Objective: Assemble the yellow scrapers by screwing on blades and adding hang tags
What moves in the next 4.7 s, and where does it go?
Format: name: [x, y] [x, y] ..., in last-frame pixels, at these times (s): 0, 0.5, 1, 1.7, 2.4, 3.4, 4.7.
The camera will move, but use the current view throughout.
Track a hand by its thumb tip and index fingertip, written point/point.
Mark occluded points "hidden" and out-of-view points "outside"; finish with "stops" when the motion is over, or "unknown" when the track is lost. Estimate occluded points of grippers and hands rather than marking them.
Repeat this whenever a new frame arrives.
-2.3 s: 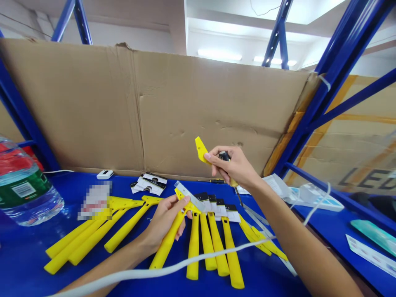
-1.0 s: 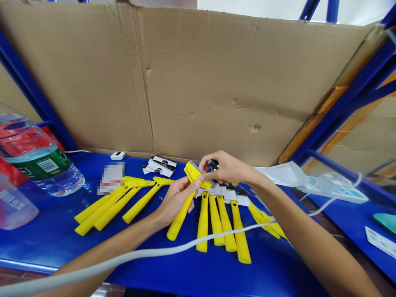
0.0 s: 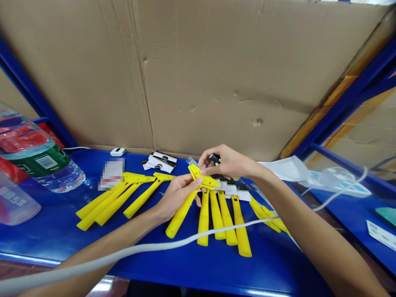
yellow scraper with blade: [187, 204] [187, 203] [188, 202] [190, 201] [190, 195] [167, 168] [179, 189]
yellow plastic clamp plate: [203, 177] [203, 177] [202, 176] [200, 174] [199, 172] [170, 145] [187, 164]
black and yellow screwdriver: [218, 163] [219, 161] [219, 162] [218, 161] [216, 160] [189, 183] [206, 160]
left hand: [206, 178]/[206, 185] [206, 177]/[208, 183] [203, 175]/[207, 181] [202, 175]/[206, 179] [202, 174]/[205, 171] [173, 147]/[172, 149] [192, 168]/[191, 170]
right hand: [201, 173]/[201, 168] [200, 172]/[202, 169] [200, 173]/[203, 172] [198, 169]/[200, 170] [195, 167]/[198, 168] [189, 191]/[186, 193] [194, 170]/[196, 169]

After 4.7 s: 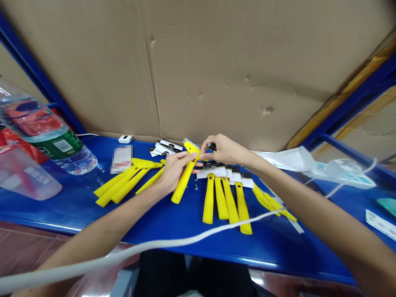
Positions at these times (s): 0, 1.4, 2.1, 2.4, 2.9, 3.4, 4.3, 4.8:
yellow scraper with blade: [186, 174] [175, 160] [176, 163] [177, 166] [185, 180] [186, 181] [198, 167] [200, 157]
yellow plastic clamp plate: [194, 151] [178, 138] [183, 140] [183, 141] [202, 160] [204, 163] [207, 157] [209, 151]
black and yellow screwdriver: [213, 148] [187, 174] [186, 167] [197, 157] [202, 147] [211, 146] [223, 148] [225, 143]
left hand: [199, 154]/[198, 157] [181, 139]/[179, 141] [186, 142]/[184, 147] [188, 144]/[184, 149] [202, 159]/[202, 160] [206, 164]/[205, 166] [210, 169]/[196, 141] [197, 168]/[212, 159]
right hand: [201, 157]/[202, 156] [185, 184]/[182, 185] [188, 178]/[187, 182] [190, 161]/[188, 163] [194, 151]/[191, 152] [198, 158]/[196, 150] [203, 150]/[205, 154] [204, 147]/[207, 151]

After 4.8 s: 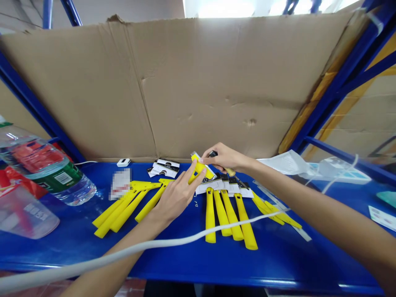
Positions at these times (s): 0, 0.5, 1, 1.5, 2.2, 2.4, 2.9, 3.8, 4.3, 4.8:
yellow scraper with blade: [196, 173] [173, 179] [170, 178] [173, 181] [174, 180] [178, 185] [184, 192] [186, 197] [181, 192] [172, 180]
yellow plastic clamp plate: [203, 167] [182, 149] [182, 150] [185, 155] [182, 155] [189, 159] [197, 166] [197, 168] [194, 164] [181, 154]
black and yellow screwdriver: [217, 158] [212, 157] [197, 185] [197, 186] [219, 158] [268, 132] [235, 153] [221, 164] [223, 157] [208, 190]
small silver screw: hidden hidden hidden hidden [198, 158] [231, 126] [213, 160] [204, 172] [201, 165] [188, 155]
left hand: [194, 185]/[207, 174] [180, 159]/[172, 157] [177, 161]/[171, 155] [181, 163]/[177, 157] [179, 162]/[175, 156] [185, 166]/[181, 161] [194, 173]/[188, 167] [197, 175]/[194, 169] [191, 170]/[188, 164] [177, 161]/[175, 155]
right hand: [197, 163]/[202, 167] [200, 161]/[199, 162] [200, 198]/[194, 195] [200, 197]/[194, 195] [203, 160]/[200, 163] [235, 128]/[237, 126] [217, 156]/[216, 160] [207, 171]/[209, 173] [204, 165]/[211, 161] [201, 199]/[192, 185]

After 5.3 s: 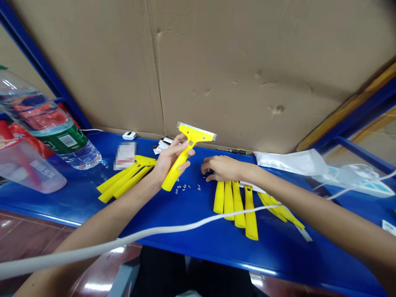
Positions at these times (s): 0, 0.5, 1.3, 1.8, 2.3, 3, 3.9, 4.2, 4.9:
yellow scraper with blade: [179, 162] [180, 163] [183, 167] [184, 169] [189, 177] [190, 178] [194, 182] [193, 183] [197, 188]
yellow plastic clamp plate: [196, 134] [197, 136] [200, 141] [203, 143] [209, 152] [212, 153] [216, 157] [216, 159] [223, 169]
black and yellow screwdriver: [212, 172] [214, 168] [209, 175] [270, 142] outside outside [237, 143] [229, 147] [231, 150]
small silver screw: [204, 138] [204, 140] [207, 145] [210, 146] [216, 156] [219, 157] [222, 161] [223, 161] hidden
small silver screw: hidden hidden hidden [238, 143] [320, 114] [313, 116] [216, 148] [211, 153] [218, 164]
left hand: [189, 143]/[187, 136] [191, 145]/[188, 137] [195, 149]/[191, 141] [198, 151]/[193, 144] [204, 159]/[199, 152] [207, 161]/[200, 152] [211, 163]/[206, 156] [212, 163]/[207, 156] [218, 173]/[214, 166]
right hand: [207, 179]/[206, 177] [209, 175]/[209, 177] [205, 180]/[204, 182] [244, 145]/[237, 147] [324, 120]/[328, 119] [326, 119]/[322, 121] [223, 146]/[219, 152] [215, 152]/[214, 156] [218, 164]/[227, 160]

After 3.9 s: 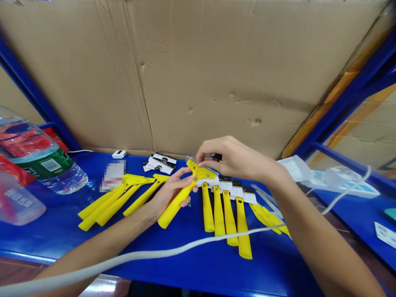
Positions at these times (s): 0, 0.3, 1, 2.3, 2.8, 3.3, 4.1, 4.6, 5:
yellow scraper with blade: [180, 199] [179, 200] [183, 205] [175, 192] stops
yellow plastic clamp plate: [201, 172] [200, 173] [208, 183] [193, 165] stops
black and yellow screwdriver: [217, 157] [211, 161] [214, 163] [278, 126] hidden hidden [220, 147] stops
small silver screw: [207, 175] [207, 175] hidden [200, 167] stops
small silver screw: [197, 163] [194, 168] [203, 178] [189, 163] stops
left hand: [195, 178]/[192, 171] [195, 178]/[193, 171] [202, 188]/[200, 181] [186, 172]/[185, 163] stops
right hand: [204, 161]/[200, 166] [198, 167]/[197, 171] [203, 179]/[211, 174] [276, 136]/[267, 122] unknown

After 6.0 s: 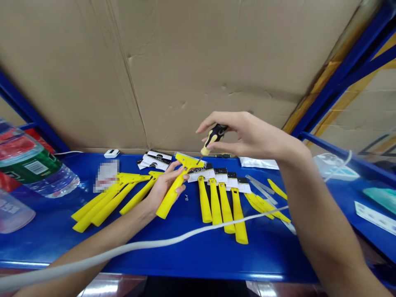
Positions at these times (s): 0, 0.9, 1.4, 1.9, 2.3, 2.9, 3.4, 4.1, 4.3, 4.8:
right hand: [208, 147]/[199, 134] [213, 154]/[205, 147] [207, 151]/[207, 144] [205, 152]/[203, 142] [205, 153]/[203, 140] [206, 153]/[198, 140] [205, 150]/[201, 145] [206, 151]/[200, 140] stops

